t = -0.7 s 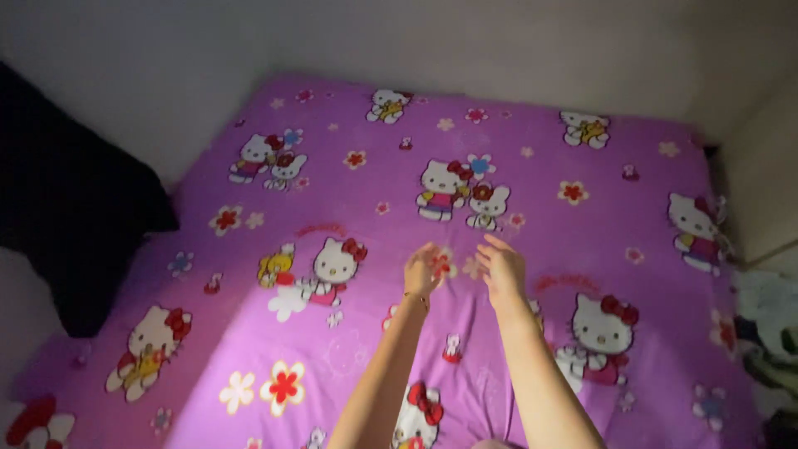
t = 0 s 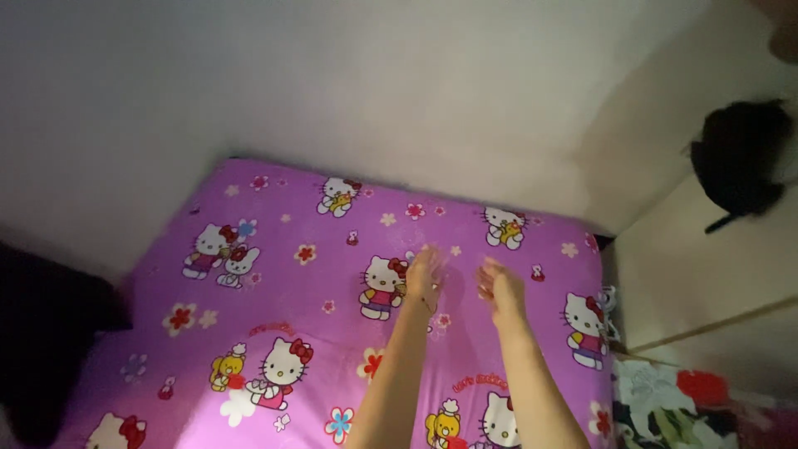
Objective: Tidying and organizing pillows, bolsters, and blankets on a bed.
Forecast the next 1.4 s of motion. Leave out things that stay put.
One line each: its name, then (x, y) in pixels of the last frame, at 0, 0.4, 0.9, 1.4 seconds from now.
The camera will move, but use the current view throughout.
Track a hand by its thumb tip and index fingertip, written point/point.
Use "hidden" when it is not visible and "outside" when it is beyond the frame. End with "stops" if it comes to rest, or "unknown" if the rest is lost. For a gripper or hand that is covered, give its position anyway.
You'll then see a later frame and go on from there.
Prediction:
left hand: (428, 246)/(432, 246) (394, 204)/(406, 197) (396, 182)/(407, 179) (419, 158)/(424, 161)
right hand: (488, 265)/(485, 259) (455, 225)/(452, 219) (453, 192)/(447, 193) (459, 179)/(456, 180)

